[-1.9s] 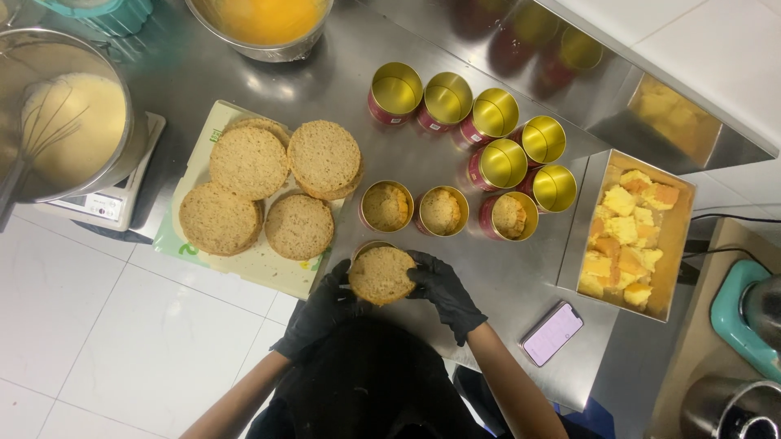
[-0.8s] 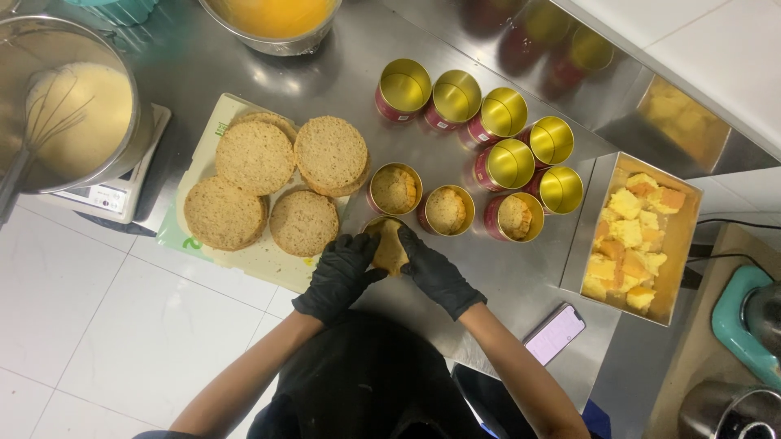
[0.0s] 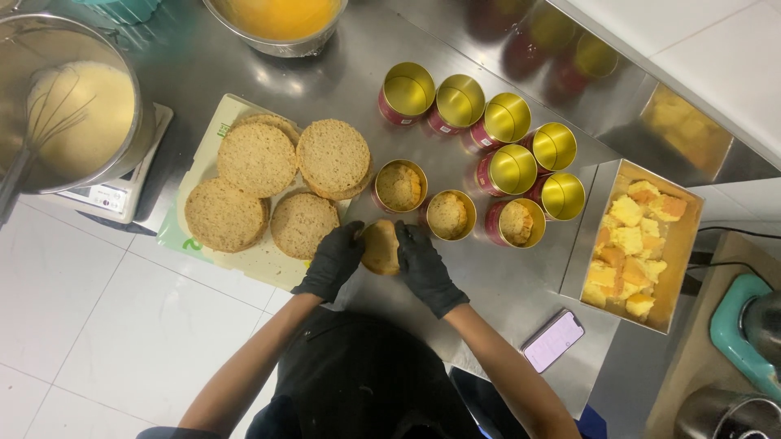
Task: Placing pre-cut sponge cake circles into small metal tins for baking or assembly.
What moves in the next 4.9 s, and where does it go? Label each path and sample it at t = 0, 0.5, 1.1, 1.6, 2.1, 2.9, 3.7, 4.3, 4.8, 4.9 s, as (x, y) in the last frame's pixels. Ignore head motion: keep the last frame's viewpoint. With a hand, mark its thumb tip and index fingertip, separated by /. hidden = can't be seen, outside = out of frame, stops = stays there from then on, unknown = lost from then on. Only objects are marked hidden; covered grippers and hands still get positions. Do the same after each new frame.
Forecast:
red tin with gold interior: (382, 249) (389, 263) (391, 263) (396, 276) (398, 279) (402, 267) (404, 271) (402, 273) (395, 277) (393, 282)
round sponge cake slice: (381, 248) (384, 263) (394, 260) (396, 266) (404, 270) (399, 260) hidden hidden hidden hidden
left hand: (361, 241)/(361, 223) (372, 264)/(375, 247) (372, 266)/(376, 249) (380, 270)/(385, 262) (380, 272)/(387, 260) (386, 276)/(386, 238) (381, 279)/(391, 236) (383, 266)/(395, 242) (389, 261)/(401, 249) (388, 262)/(401, 253)
right hand: (402, 253)/(399, 224) (391, 266)/(400, 248) (391, 286)/(393, 278) (390, 292)/(386, 281) (377, 280)/(376, 279) (386, 282)/(393, 258) (390, 282)/(387, 270) (401, 285)/(401, 268) (389, 281)/(387, 274) (387, 291)/(385, 285)

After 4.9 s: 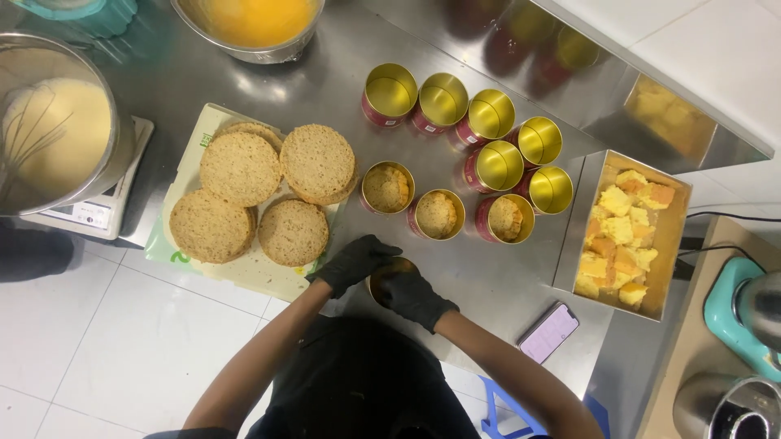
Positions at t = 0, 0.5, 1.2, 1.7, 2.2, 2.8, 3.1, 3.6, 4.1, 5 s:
red tin with gold interior: (392, 282) (395, 285) (392, 281) (436, 270) (479, 258) stops
round sponge cake slice: hidden hidden hidden (438, 271) (479, 258) stops
red tin with gold interior: (494, 167) (494, 167) (494, 167) (494, 167) (486, 163) (391, 274) (392, 274) (394, 283) (398, 285) (401, 294)
round sponge cake slice: (293, 232) (293, 232) (293, 232) (293, 232) (293, 232) (292, 228) (300, 244) (397, 264) (400, 276) (400, 294)
left hand: (385, 262)/(398, 252) (392, 262)/(402, 258) (384, 259)/(399, 255) (370, 263)/(373, 254) (321, 258)/(310, 222) (310, 233)/(264, 208) (314, 247)/(296, 229) (383, 265)/(379, 239) (389, 275)/(387, 251) (378, 287)/(374, 280)
right hand: (387, 292)/(385, 285) (379, 296)/(372, 288) (381, 293)/(383, 269) (426, 304)/(419, 289) (477, 187)/(479, 172) (406, 314)/(393, 297) (401, 305)/(397, 287) (416, 266)/(422, 246) (411, 283)/(414, 267) (400, 309)/(411, 274)

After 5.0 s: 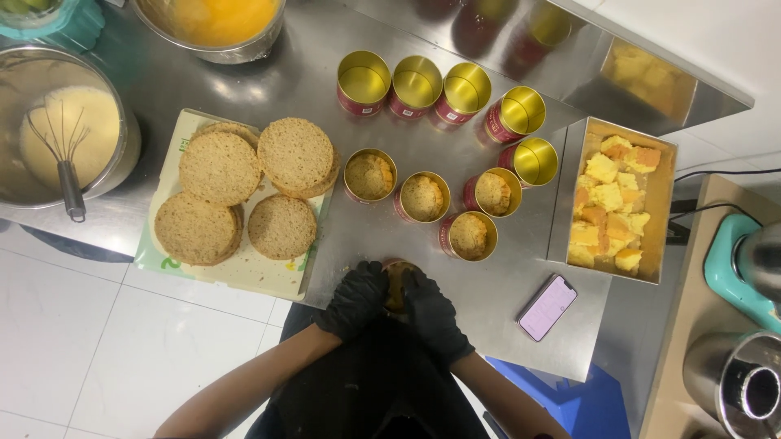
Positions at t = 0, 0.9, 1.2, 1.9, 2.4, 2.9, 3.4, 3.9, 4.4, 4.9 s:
left hand: (375, 282)/(371, 276) (380, 279)/(373, 251) (380, 272)/(383, 247) (382, 263)/(398, 254) (379, 267)/(382, 253) (389, 275)/(399, 267) (403, 280)/(408, 275) (383, 275)/(392, 260) (388, 271)/(399, 263) (387, 262)/(396, 250)
right hand: (398, 302)/(407, 267) (386, 293)/(385, 275) (390, 286)/(390, 273) (384, 294)/(377, 280) (391, 297)/(385, 275) (377, 299)/(378, 299) (377, 305)/(373, 305) (382, 300)/(375, 285) (376, 304)/(367, 293) (393, 288)/(397, 263)

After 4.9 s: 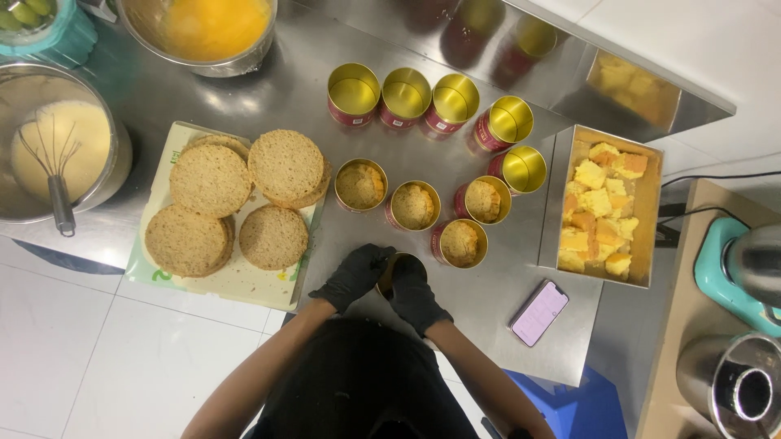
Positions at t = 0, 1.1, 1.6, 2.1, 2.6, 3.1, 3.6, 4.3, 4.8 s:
red tin with gold interior: (399, 277) (403, 275) (417, 240) (409, 235) stops
red tin with gold interior: (451, 102) (451, 102) (451, 102) (452, 123) (373, 270) (366, 270) (367, 274) (367, 298) (367, 291)
round sponge cake slice: (272, 237) (272, 237) (272, 237) (272, 237) (275, 239) (299, 243) (364, 256) (368, 286) (366, 280)
left hand: (383, 263)/(391, 252) (382, 260)/(390, 248) (370, 267)/(374, 252) (336, 272)/(330, 246) (271, 233)/(251, 207) (294, 251)/(290, 234) (351, 262)/(345, 248) (355, 291)/(356, 271) (350, 295)/(346, 254)
right hand: (389, 289)/(393, 264) (384, 280)/(381, 280) (405, 256)/(401, 245) (439, 156)/(442, 133) (399, 293)/(397, 281) (388, 292)/(381, 272) (387, 263)/(392, 258) (377, 291)/(383, 275) (377, 284)/(385, 259)

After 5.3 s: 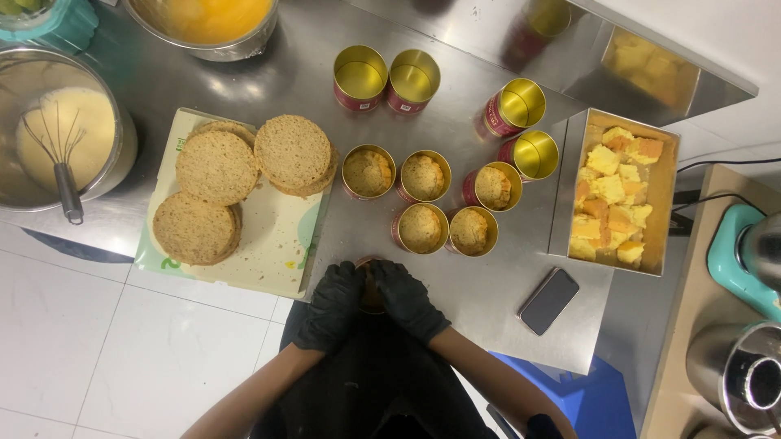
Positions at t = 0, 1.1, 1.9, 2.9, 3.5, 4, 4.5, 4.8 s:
red tin with gold interior: (372, 285) (382, 271) (374, 277) (377, 287) (366, 297) (360, 293) (360, 278) (358, 286)
round sponge cake slice: (371, 287) hidden hidden hidden hidden hidden (360, 265) (361, 276)
left hand: (356, 288)/(358, 277) (367, 256)/(374, 241) (382, 254)/(383, 246) (377, 261)/(384, 256) (380, 268)/(386, 268) (376, 265)/(371, 247) (343, 269)/(346, 251) (349, 270)/(355, 255)
right hand: (381, 287)/(374, 268) (373, 278)/(371, 264) (372, 288)/(368, 279) (362, 287)/(362, 283) (353, 295)/(350, 289) (354, 295)/(353, 287) (364, 293)/(353, 287) (369, 306)/(353, 294)

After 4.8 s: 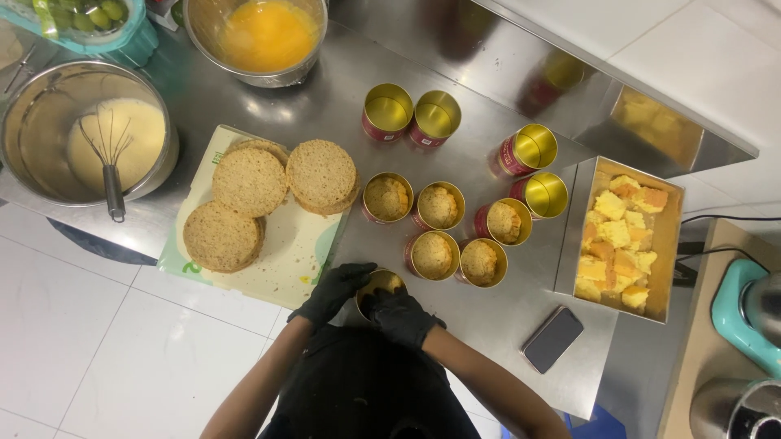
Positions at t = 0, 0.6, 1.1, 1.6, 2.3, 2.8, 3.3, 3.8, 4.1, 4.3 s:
red tin with gold interior: (379, 294) (381, 297) (377, 300) (378, 237) stops
round sponge cake slice: (382, 285) hidden hidden (379, 237) stops
red tin with gold interior: (542, 195) (542, 195) (542, 195) (542, 195) (445, 275) (376, 292) (375, 295) (380, 295) (385, 301) (384, 301)
round sponge cake slice: (221, 235) (221, 235) (221, 235) (221, 235) (216, 237) (226, 263) (378, 273) (380, 291) (386, 300) (385, 300)
left hand: (366, 280)/(373, 267) (369, 278)/(376, 268) (365, 281)/(373, 273) (349, 266)/(339, 244) (212, 235)/(165, 222) (211, 262)/(207, 254) (366, 280)/(360, 251) (363, 298)/(361, 269) (373, 298)/(370, 287) (381, 298)/(381, 283)
right hand: (380, 319)/(367, 305) (371, 311)/(363, 305) (361, 300)/(353, 291) (494, 218)/(492, 200) (464, 303)/(467, 293) (395, 328)/(384, 312) (406, 273)/(405, 257) (395, 298)/(401, 278) (400, 304)/(404, 274) (401, 304)/(402, 279)

